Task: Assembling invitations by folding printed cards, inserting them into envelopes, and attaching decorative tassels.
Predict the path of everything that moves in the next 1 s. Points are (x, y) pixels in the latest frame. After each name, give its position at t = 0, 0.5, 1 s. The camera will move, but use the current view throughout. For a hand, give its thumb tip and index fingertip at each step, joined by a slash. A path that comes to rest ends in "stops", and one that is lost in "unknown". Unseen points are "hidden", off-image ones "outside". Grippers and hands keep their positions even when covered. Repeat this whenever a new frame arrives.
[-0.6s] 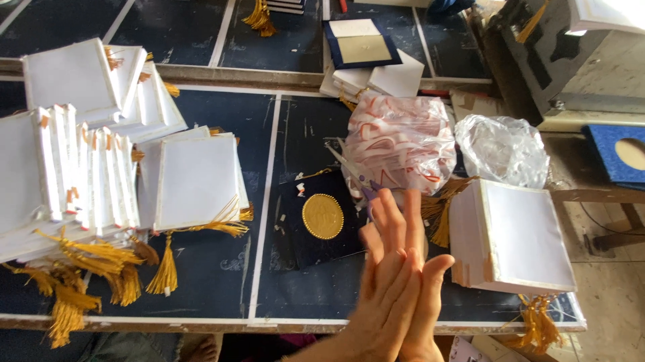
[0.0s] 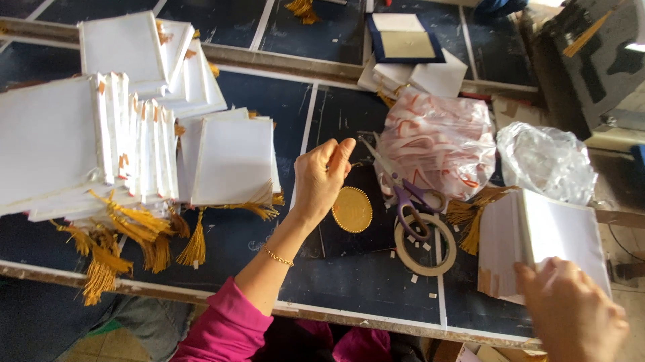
white folded invitation card: (562, 239) (594, 250) (609, 248)
left hand: (350, 144)/(339, 173) (342, 149)/(349, 142) (556, 274)/(560, 254)
right hand: (515, 267)/(552, 287) (618, 250)/(618, 266) outside

